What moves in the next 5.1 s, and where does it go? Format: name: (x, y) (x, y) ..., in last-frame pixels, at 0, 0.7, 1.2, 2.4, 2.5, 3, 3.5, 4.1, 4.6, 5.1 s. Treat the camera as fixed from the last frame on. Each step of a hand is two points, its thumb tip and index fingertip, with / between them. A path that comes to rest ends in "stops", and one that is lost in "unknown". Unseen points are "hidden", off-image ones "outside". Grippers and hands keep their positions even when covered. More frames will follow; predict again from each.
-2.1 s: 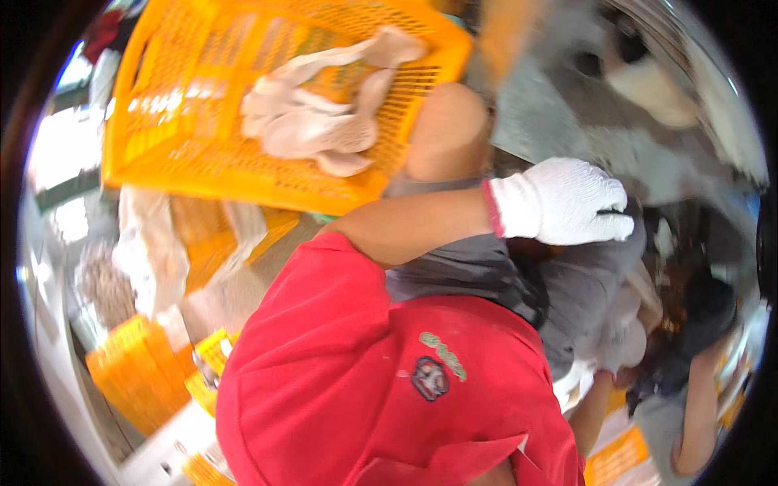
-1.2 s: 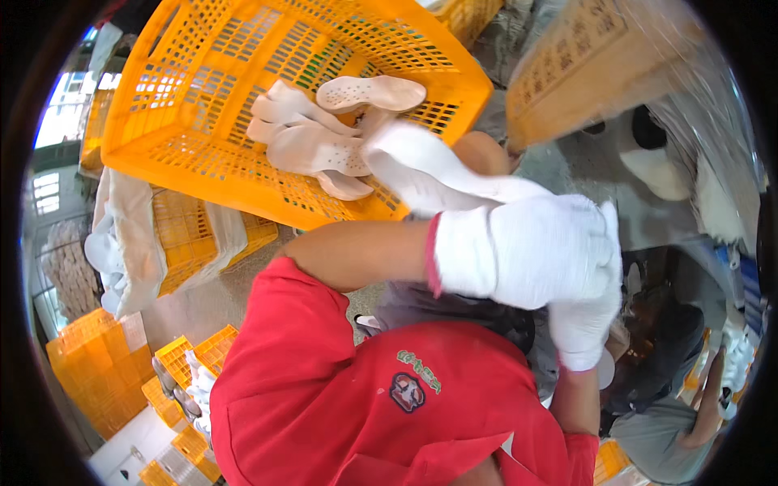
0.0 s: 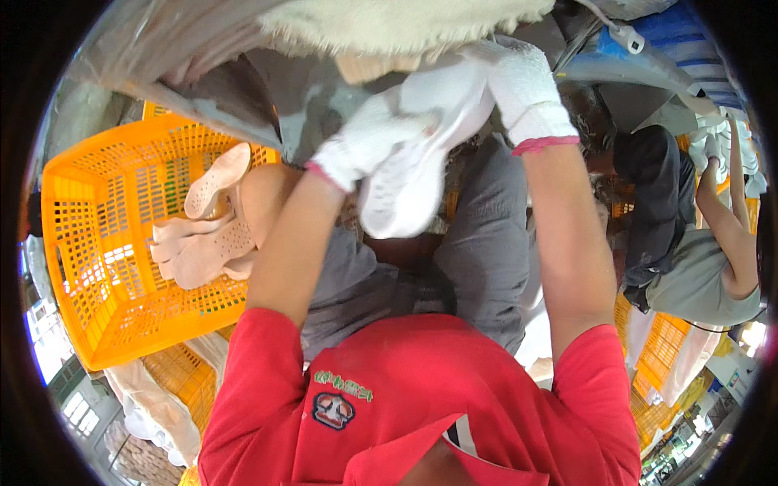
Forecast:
white perforated shoe sole: (425, 143) (495, 69) (430, 95) (416, 90) (421, 109) (435, 132) (432, 165) (403, 95) (428, 193) (425, 112)
left hand: (441, 123)/(433, 101) (447, 46)/(441, 38) (419, 96)/(385, 71) (402, 68)/(420, 61) (411, 73)/(429, 71) (384, 61)/(414, 57) (400, 72)/(437, 69) (376, 67)/(412, 54) (387, 65)/(417, 52) (385, 67)/(415, 64)
right hand: (466, 65)/(464, 44) (510, 80)/(566, 52) (503, 61)/(490, 43) (424, 132)/(405, 96) (424, 139)/(413, 102) (382, 126)/(402, 111) (413, 237)/(442, 149) (386, 138)/(422, 101) (387, 150)/(396, 84) (417, 164)/(416, 122)

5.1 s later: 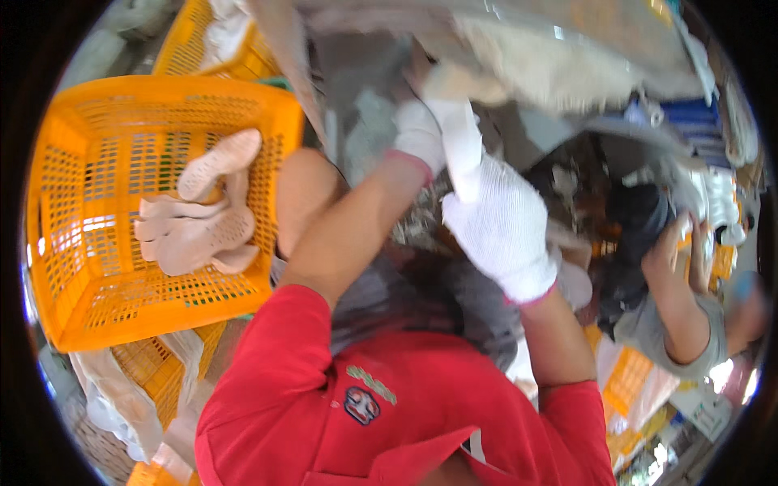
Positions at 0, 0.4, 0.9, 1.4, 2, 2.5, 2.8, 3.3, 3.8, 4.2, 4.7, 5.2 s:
white perforated shoe sole: (459, 140) (483, 206) (598, 287) hidden hidden hidden hidden hidden hidden hidden hidden hidden
white perforated shoe sole: (205, 239) (205, 239) (205, 239) (204, 236) (539, 190) (518, 121) (460, 134) (534, 178) (533, 118) (480, 100) (501, 176) (450, 151)
left hand: (421, 86)/(450, 90) (416, 108)/(461, 102) (251, 150)/(243, 139) (228, 213)/(231, 205) (469, 177)/(456, 173) (482, 81)/(495, 84) (441, 131)/(415, 114) (520, 130)/(527, 124) (500, 84)/(506, 82) (454, 98)/(414, 94) (516, 116)/(506, 114) (414, 88)/(461, 99)
right hand: (457, 190)/(463, 150) (514, 275)/(504, 259) (560, 242)/(573, 224) (547, 288)/(566, 259) (568, 260)/(566, 248) (554, 147)/(581, 117) (532, 117)/(528, 109) (556, 213)/(603, 169) (566, 149)/(613, 125) (539, 103)/(557, 93) (528, 122)/(522, 97) (465, 200)/(460, 148)

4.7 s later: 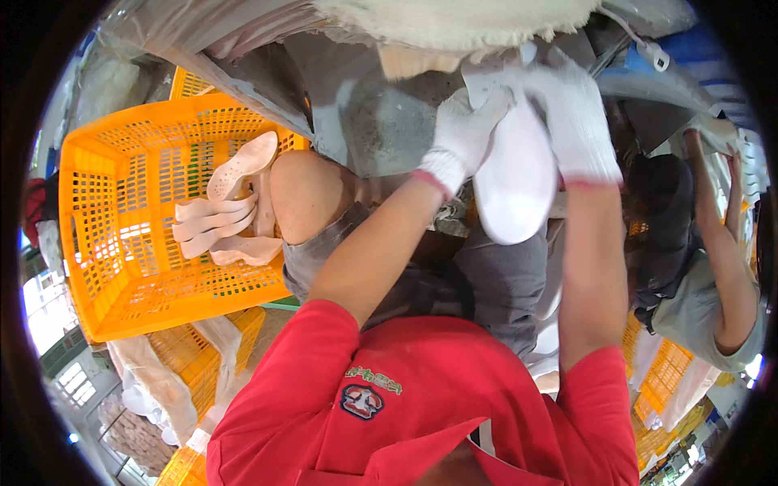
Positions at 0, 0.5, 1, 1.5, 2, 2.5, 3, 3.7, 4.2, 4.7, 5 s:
white perforated shoe sole: (511, 152) (446, 131) (454, 109) (444, 148) (451, 109) (476, 169) (477, 149) (448, 195) (534, 348) hidden hidden
left hand: (505, 84)/(501, 84) (398, 73)/(447, 75) (451, 79)/(464, 82) (396, 46)/(443, 47) (388, 50)/(443, 49) (401, 74)/(442, 59) (410, 51)/(431, 41) (410, 91)/(431, 111) (448, 128)/(443, 135) (177, 180)/(175, 186) (228, 171)/(221, 168)
right hand: (518, 88)/(508, 62) (452, 178)/(435, 124) (438, 132)/(438, 92) (408, 145)/(415, 105) (407, 156)/(435, 105) (405, 120)/(425, 101) (406, 153)/(418, 125) (498, 283)/(515, 254) (541, 375)/(547, 378) (611, 321)/(632, 311) (600, 265)/(625, 248)

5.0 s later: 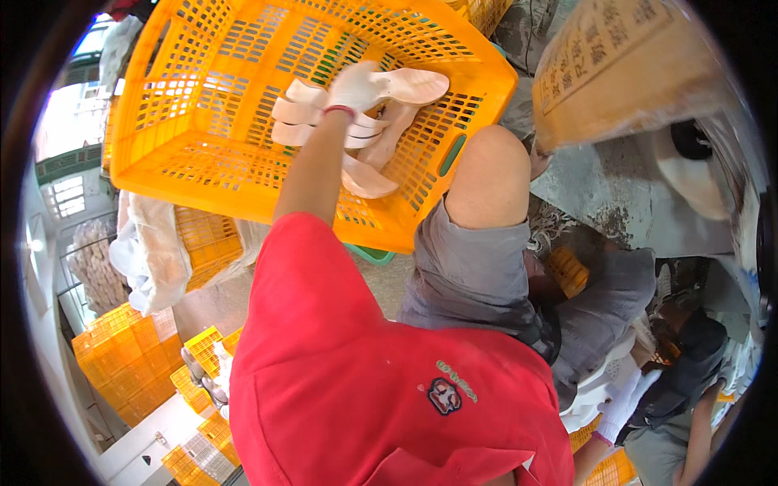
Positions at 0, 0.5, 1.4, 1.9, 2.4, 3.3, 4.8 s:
white perforated shoe sole: (391, 86) (419, 105) (674, 223) (613, 218) (668, 194) (618, 208) (634, 178)
left hand: (376, 81)/(367, 74) (401, 112)/(400, 104) (682, 175)/(684, 179) (653, 226)/(648, 200) (675, 166)/(671, 169) (635, 143)/(661, 176) (647, 137)/(661, 153)
right hand: (636, 374)/(655, 371) (589, 326)/(612, 299) (695, 288)/(725, 280) (694, 211)/(692, 205) (693, 242)/(719, 251) (639, 255)/(654, 220) (638, 208)/(654, 201)

